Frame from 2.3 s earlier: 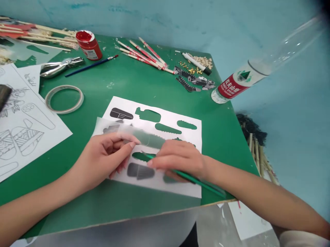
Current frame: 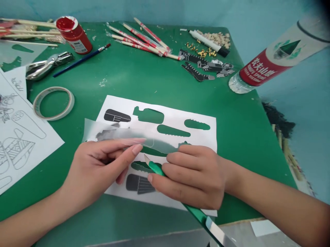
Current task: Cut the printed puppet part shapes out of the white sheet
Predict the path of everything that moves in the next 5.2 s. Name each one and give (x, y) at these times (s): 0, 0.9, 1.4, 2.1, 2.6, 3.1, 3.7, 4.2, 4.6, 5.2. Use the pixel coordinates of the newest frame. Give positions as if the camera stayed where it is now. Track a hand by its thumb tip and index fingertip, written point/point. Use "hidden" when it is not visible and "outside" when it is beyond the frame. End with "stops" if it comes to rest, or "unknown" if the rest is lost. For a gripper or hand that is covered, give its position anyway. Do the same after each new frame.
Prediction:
green craft knife: (186, 202) (196, 193) (190, 186) (188, 183) (186, 181) (186, 178) (191, 169) (188, 170) stops
translucent plastic sheet: (129, 199) (138, 197) (136, 194) (135, 193) (134, 193) (135, 192) (136, 189) stops
left hand: (139, 149)/(144, 143) (139, 143)/(141, 142) (139, 145)/(141, 149) (137, 146)/(139, 150) (138, 144)/(139, 149) (136, 145)/(138, 149) (136, 145)/(137, 149) (136, 145)/(137, 149) stops
right hand: (160, 184)/(154, 177) (167, 173)/(161, 167) (166, 169)/(158, 166) (164, 167)/(154, 164) (163, 166)/(155, 160) (163, 163)/(152, 157) (171, 157)/(155, 158) stops

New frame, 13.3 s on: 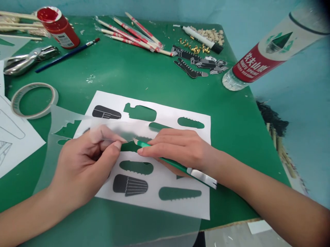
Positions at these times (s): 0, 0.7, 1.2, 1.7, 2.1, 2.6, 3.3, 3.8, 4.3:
green craft knife: (175, 164) (175, 166) (176, 167) (177, 166) (209, 142) (201, 126) hidden hidden (286, 246)
translucent plastic sheet: (120, 190) (120, 191) (120, 191) (120, 191) (117, 193) (101, 222) hidden hidden (35, 212)
left hand: (118, 142)/(121, 147) (117, 142)/(118, 146) (117, 140)/(118, 145) (117, 143)/(118, 146) (119, 138)/(123, 140) (129, 138)/(132, 140) unknown
right hand: (156, 153)/(141, 153) (156, 156)/(142, 156) (156, 158)/(142, 157) (157, 158)/(143, 157) (163, 138)/(158, 146) (169, 113)/(162, 117) unknown

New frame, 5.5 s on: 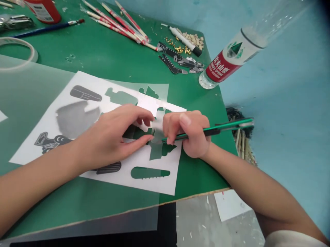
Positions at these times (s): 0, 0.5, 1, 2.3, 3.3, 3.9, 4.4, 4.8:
green craft knife: (207, 131) (211, 134) (213, 133) (212, 146) (212, 145) (210, 145) (209, 141) (207, 133)
translucent plastic sheet: (71, 145) (71, 151) (80, 149) (83, 149) stops
left hand: (149, 134)/(153, 124) (141, 136)/(155, 139) (138, 136)/(159, 139) (139, 135)/(154, 136) (141, 134)/(153, 137) (143, 136)/(149, 140) (145, 134)/(151, 140) (143, 132)/(150, 139)
right hand: (179, 116)/(171, 147) (185, 115)/(166, 143) (183, 109)/(164, 132) (176, 123)/(171, 146) (176, 123)/(169, 147) (175, 122)/(173, 145) (176, 120)/(170, 144) (173, 119)/(169, 142)

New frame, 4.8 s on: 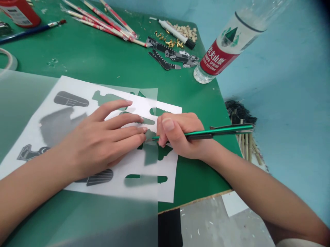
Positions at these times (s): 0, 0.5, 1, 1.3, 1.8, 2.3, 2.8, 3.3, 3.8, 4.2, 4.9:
green craft knife: (202, 134) (201, 135) (206, 141) (207, 142) (204, 143) (208, 143) (207, 144) (204, 140) (206, 139) (206, 146) (222, 132)
right hand: (161, 121)/(163, 146) (157, 123)/(161, 145) (160, 122)/(165, 147) (161, 122)/(166, 147) (159, 124)/(164, 145) (162, 123)/(166, 148) (161, 127)/(164, 147) (159, 130)/(164, 147) (160, 129)/(166, 146) (160, 134)/(164, 148) (171, 117)/(177, 147)

